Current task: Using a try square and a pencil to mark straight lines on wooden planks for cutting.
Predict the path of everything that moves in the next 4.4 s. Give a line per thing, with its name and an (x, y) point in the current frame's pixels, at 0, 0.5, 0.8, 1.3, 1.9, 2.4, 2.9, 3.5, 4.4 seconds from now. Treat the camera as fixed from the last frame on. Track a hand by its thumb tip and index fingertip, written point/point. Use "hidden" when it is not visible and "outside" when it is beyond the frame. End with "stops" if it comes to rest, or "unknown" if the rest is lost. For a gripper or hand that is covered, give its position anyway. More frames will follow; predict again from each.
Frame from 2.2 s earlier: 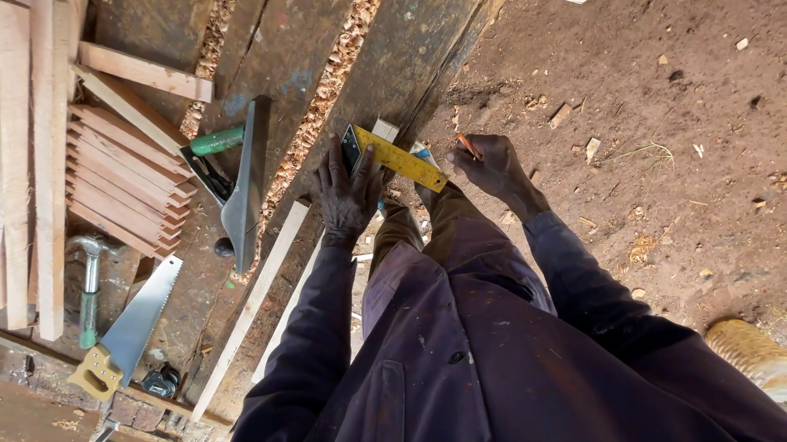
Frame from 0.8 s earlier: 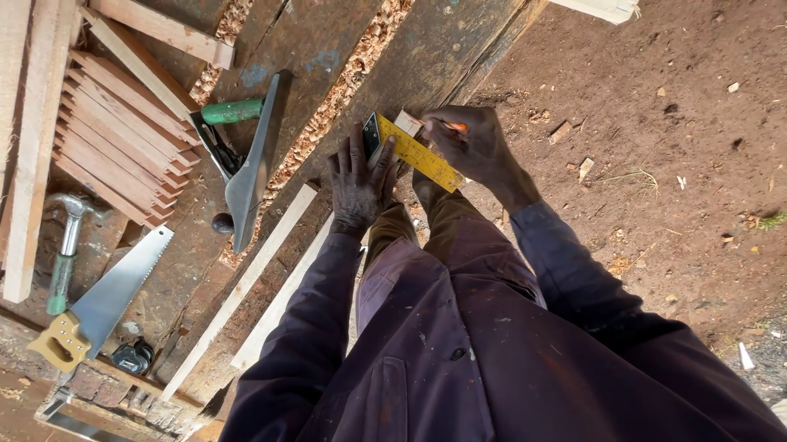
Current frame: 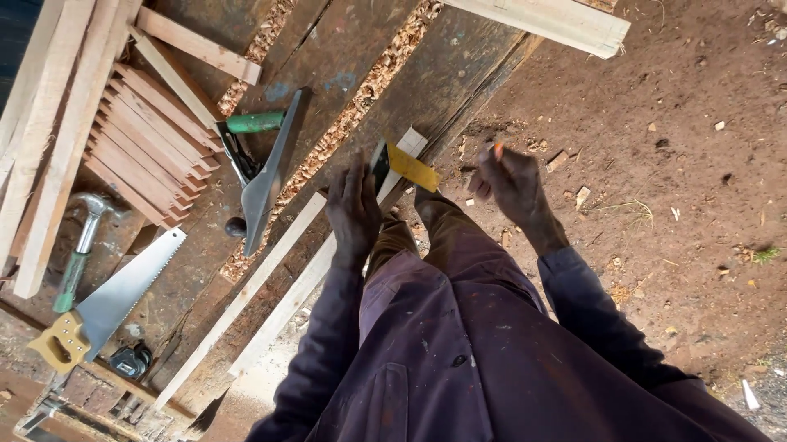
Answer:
yellow try square: (405, 166) (463, 192) (491, 162) (510, 171) (377, 151) (365, 139) stops
orange pencil: (498, 151) (497, 192) (524, 166) (569, 177) (428, 158) (410, 152) (409, 155) (415, 155) (465, 142)
left hand: (372, 177)/(371, 156) (390, 239)/(380, 228) (337, 267)/(320, 248) (328, 264)/(310, 255) (348, 241)/(321, 220) (405, 181)/(388, 158) (410, 187)/(389, 164) (406, 186)/(388, 164) (402, 188)/(386, 163)
right hand: (481, 153)/(473, 181) (482, 202)/(490, 218) (503, 180)/(512, 197) (539, 189)/(541, 197) (411, 172)/(412, 177) (387, 169)/(387, 166) (387, 167)/(388, 169) (388, 165)/(398, 178) (452, 135)/(433, 153)

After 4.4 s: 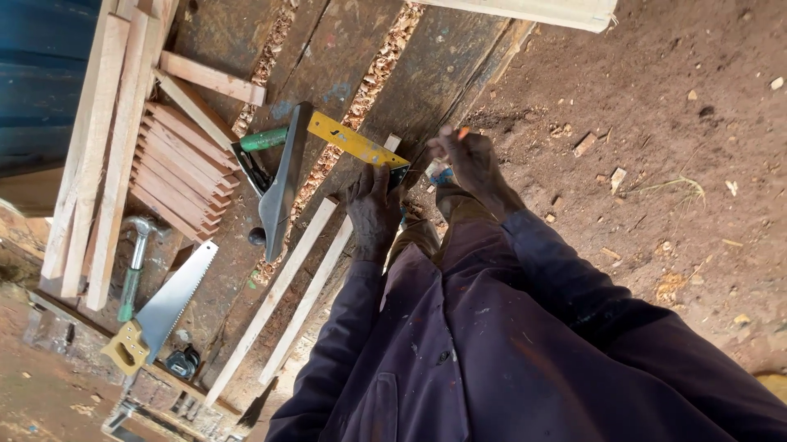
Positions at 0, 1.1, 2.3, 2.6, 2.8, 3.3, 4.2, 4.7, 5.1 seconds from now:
yellow try square: (363, 147) (363, 145) (394, 163) (398, 151) (393, 146) stops
orange pencil: (457, 135) (416, 148) (439, 166) (442, 158) (437, 155) (442, 151) (455, 144) (453, 137) (445, 143)
long pale wooden plank: (330, 260) (320, 274) (330, 260) (341, 257) stops
left hand: (404, 186)/(386, 164) (404, 187)/(387, 163) (311, 299)/(317, 298) (325, 285)/(348, 293) (368, 245)/(370, 256) (427, 196)/(413, 154) stops
right hand: (442, 130)/(429, 150) (400, 152)/(407, 162) (432, 178)/(445, 186) (429, 168)/(442, 179) (425, 165)/(433, 175) (421, 161)/(424, 162) (439, 152)/(438, 156) (440, 134)/(433, 134) (436, 141)/(429, 146)

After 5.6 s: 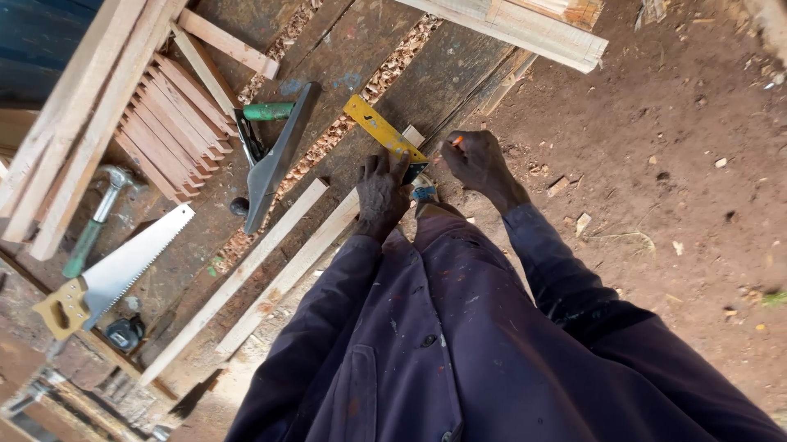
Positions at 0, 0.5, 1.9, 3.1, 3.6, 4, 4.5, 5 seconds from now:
yellow try square: (390, 136) (387, 140) (405, 137) (355, 59) (277, 130) (278, 161) (278, 201) (299, 227)
orange pencil: (450, 147) (430, 153) (449, 175) (417, 75) (329, 143) (325, 184) (320, 236) (337, 267)
long pale wooden plank: (320, 242) (313, 248) (280, 284) (136, 323) (79, 372) outside (64, 367) (64, 367)
long pale wooden plank: (234, 281) (234, 281) (234, 281) (234, 281) (234, 281) (234, 281) (234, 281) (221, 292)
left hand: (411, 189)/(408, 153) (404, 196)/(393, 162) (293, 294)/(274, 280) (215, 321)/(229, 325) (178, 378)/(183, 383) (88, 369)/(90, 372) (82, 357)/(73, 361) (186, 304)/(180, 298)
right hand: (443, 146)/(447, 156) (419, 161)/(420, 162) (428, 177)/(426, 172) (397, 89)/(401, 83) (314, 154)/(323, 151) unknown

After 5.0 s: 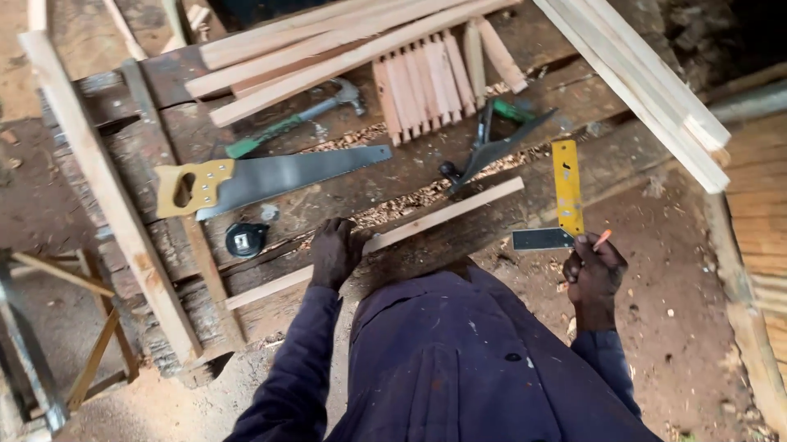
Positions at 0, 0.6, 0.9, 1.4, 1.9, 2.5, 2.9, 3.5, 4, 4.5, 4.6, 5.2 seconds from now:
yellow try square: (568, 199) (583, 217) (599, 189) (568, 173) (577, 162) (575, 163) (581, 164) (579, 163) (580, 163) (573, 162) (577, 162) (603, 176)
orange pencil: (600, 241) (612, 257) (631, 222) (599, 197) (601, 192) (596, 192) (615, 190) (634, 177) (635, 177) (592, 193) (587, 191) (626, 202)
long pale wooden plank: (376, 242) (377, 245) (437, 237) (492, 224) (497, 222) (502, 221) (502, 220) (499, 221) (501, 220) (505, 220) (511, 218) (503, 233)
left hand: (368, 235)/(357, 228) (406, 245)/(400, 229) (459, 239)/(456, 223) (547, 212)/(532, 192) (580, 210)/(590, 183) (579, 211)/(588, 183) (578, 211)/(587, 182) (575, 211)/(586, 182) (576, 211)/(588, 182) (581, 211)/(588, 180) (586, 209)/(590, 177) (551, 215)/(546, 208)
right hand: (579, 237)/(578, 234) (593, 251)/(589, 247) (611, 221)/(608, 218) (588, 199)/(583, 197) (590, 190)/(586, 190) (584, 191)/(581, 191) (607, 187)/(599, 191) (633, 169)/(622, 169) (633, 172)/(622, 169) (588, 191)/(584, 200) (580, 194)/(582, 205) (614, 204)/(611, 203)

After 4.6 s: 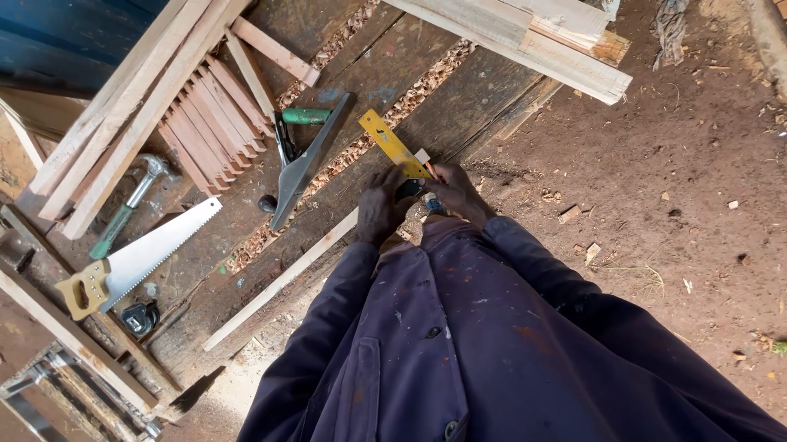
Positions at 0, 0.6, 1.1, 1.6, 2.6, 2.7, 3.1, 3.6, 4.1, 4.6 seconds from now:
yellow try square: (396, 149) (436, 149) (409, 159) stops
orange pencil: (430, 171) (475, 171) (446, 180) (444, 179) (487, 171) (486, 168) (457, 169) (452, 170) (449, 170) (442, 176)
long pale wooden plank: (316, 250) (331, 258) stops
left hand: (417, 202)/(406, 165) (393, 214)/(386, 208) (431, 214)/(422, 180) stops
right hand: (421, 178)/(431, 188) (460, 178)/(459, 177) (431, 187)/(432, 188) (431, 187)/(430, 185) (503, 146)/(473, 162) (502, 145)/(473, 162) (445, 163)/(440, 159) (444, 166)/(438, 163) (439, 166)/(435, 168) (436, 180)/(444, 189)

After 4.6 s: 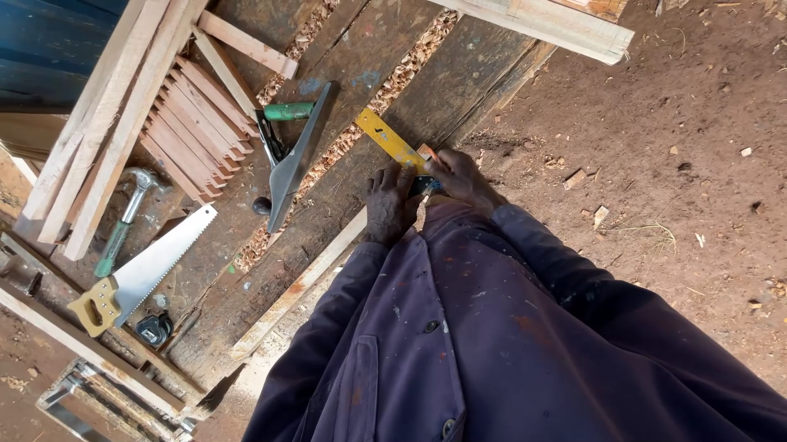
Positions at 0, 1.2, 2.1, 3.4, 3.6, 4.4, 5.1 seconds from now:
yellow try square: (396, 146) (454, 119) (399, 149) stops
orange pencil: (437, 158) (490, 141) (443, 169) (447, 165) (447, 165) (446, 164) (446, 176)
long pale wooden plank: (331, 252) (326, 248) (327, 234) (328, 230) (328, 231) (324, 237) (326, 237)
left hand: (422, 202)/(414, 167) (409, 195)/(382, 177) (430, 198)/(412, 166) stops
right hand: (431, 163)/(439, 171) (475, 149)/(473, 150) (426, 179)/(427, 178) (429, 175)/(431, 174) (430, 175)/(431, 174) (440, 162)/(435, 155) (440, 174)/(442, 176)

